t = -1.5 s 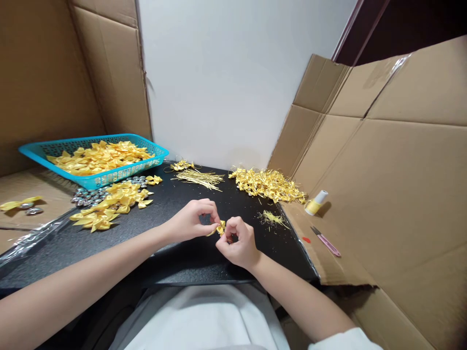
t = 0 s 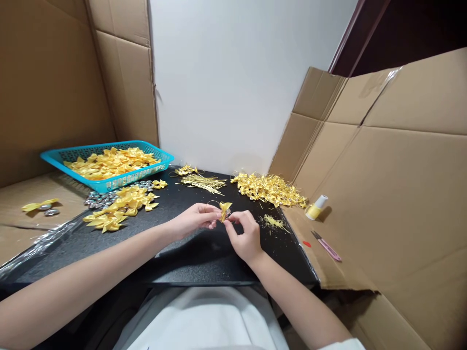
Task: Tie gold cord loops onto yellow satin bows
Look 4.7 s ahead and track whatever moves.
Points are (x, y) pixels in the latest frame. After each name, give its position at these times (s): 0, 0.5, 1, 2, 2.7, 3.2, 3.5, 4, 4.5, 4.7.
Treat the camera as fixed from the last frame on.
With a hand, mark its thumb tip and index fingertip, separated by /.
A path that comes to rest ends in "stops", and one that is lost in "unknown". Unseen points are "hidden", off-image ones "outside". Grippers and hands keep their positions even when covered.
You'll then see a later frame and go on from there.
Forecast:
thin gold cord: (216, 202) (215, 200) (215, 200) (218, 203) (222, 208) (224, 208) (223, 208) stops
right hand: (229, 221)/(228, 225) (230, 219)/(228, 227) (227, 221)/(226, 227) (228, 219)/(225, 223) (226, 219)/(224, 217) (228, 216)/(224, 221) (239, 211)/(236, 214) (238, 209)/(239, 211) (237, 209)/(238, 211) (232, 214)/(233, 217)

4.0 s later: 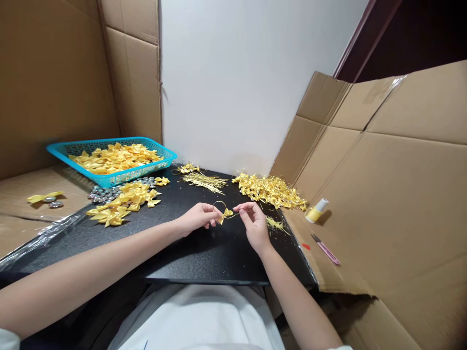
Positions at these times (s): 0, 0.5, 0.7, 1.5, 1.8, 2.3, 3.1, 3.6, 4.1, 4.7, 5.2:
yellow satin bow with small bell: (225, 215) (225, 215) (224, 215) (225, 213) (225, 213) (223, 213) (220, 217) (221, 222) (214, 232) (206, 227) (212, 216)
thin gold cord: (225, 207) (225, 208) (223, 205) (228, 220) (228, 220) (225, 217) (230, 213) (231, 216) (223, 225) (210, 208) (216, 206)
left hand: (223, 218)/(222, 220) (223, 217)/(221, 220) (222, 216)/(221, 220) (223, 216)/(221, 219) (223, 216)/(220, 219) (221, 215)/(218, 219) (221, 216)/(221, 214) (222, 220)/(222, 218) (219, 227)/(206, 231) (216, 194)/(214, 206) (221, 207)/(219, 210)
right hand: (240, 209)/(240, 211) (239, 209)/(239, 211) (233, 214)/(234, 217) (234, 214)/(236, 216) (234, 213)/(235, 216) (234, 215)/(235, 218) (242, 210)/(244, 208) (248, 209)/(252, 209) (234, 209)/(233, 209) (221, 193)/(221, 196) (216, 203)/(215, 204)

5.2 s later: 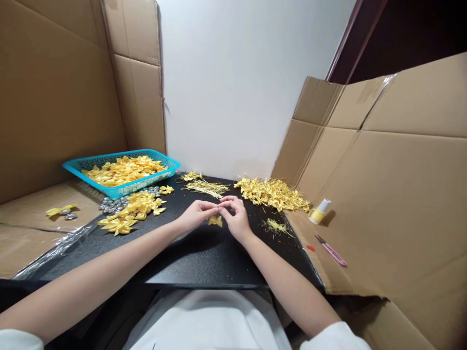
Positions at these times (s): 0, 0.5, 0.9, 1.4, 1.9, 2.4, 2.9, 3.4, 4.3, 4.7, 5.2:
yellow satin bow with small bell: (215, 221) (209, 222) (208, 221) (211, 224) (208, 228) (212, 225) (212, 226) (212, 224) stops
left hand: (223, 212)/(222, 215) (219, 207)/(217, 215) (219, 208)/(221, 207) (221, 211)/(224, 208) (222, 217)/(225, 215) (219, 212)/(216, 223) (216, 210)/(214, 218) (216, 217)/(213, 220) (208, 214)/(207, 209) (212, 216)/(212, 215) (216, 218)/(215, 216)

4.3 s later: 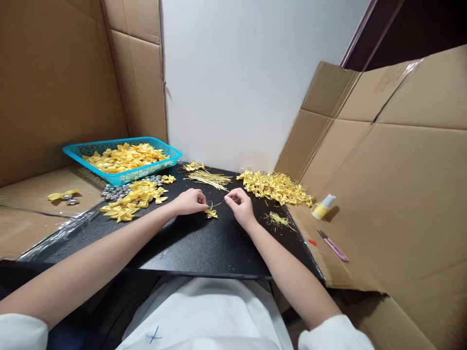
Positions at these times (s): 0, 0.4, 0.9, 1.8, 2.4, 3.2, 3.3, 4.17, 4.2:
left hand: (209, 204)/(209, 200) (214, 207)/(214, 206) (218, 209)/(217, 207) (214, 208)/(211, 209) (215, 208)/(213, 209) (213, 209)/(209, 210) stops

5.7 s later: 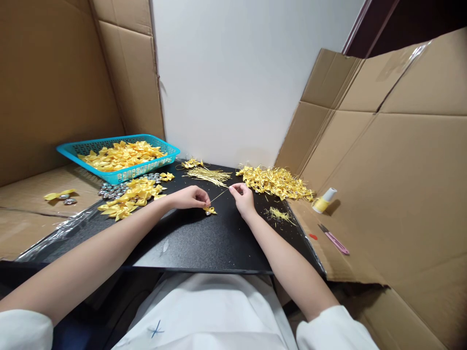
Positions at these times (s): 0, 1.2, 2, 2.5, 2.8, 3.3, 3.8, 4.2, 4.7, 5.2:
thin gold cord: (220, 195) (212, 203) stops
left hand: (210, 209)/(208, 210) (212, 208)/(208, 209) (212, 206)/(212, 198) (213, 207)/(212, 196) (213, 207)/(212, 195) (211, 207)/(211, 196) (210, 204)/(211, 196) (213, 205)/(212, 198) (211, 205)/(210, 199) (210, 205)/(211, 201)
right hand: (230, 187)/(229, 190) (212, 203)/(212, 207) (211, 203)/(210, 206) (211, 204)/(210, 205) (210, 204)/(210, 206) (212, 202)/(212, 204) (213, 200)/(213, 203) stops

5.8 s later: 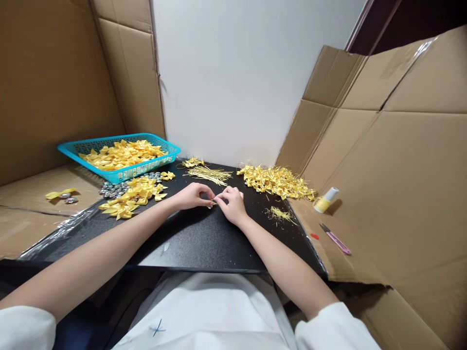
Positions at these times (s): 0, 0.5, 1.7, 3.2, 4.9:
yellow satin bow with small bell: (209, 206) (209, 204) (211, 203) (214, 217) (217, 216)
left hand: (214, 205)/(213, 202) (213, 202)/(211, 203) (209, 200)/(210, 202) (219, 208)/(222, 205) (220, 211)/(223, 208)

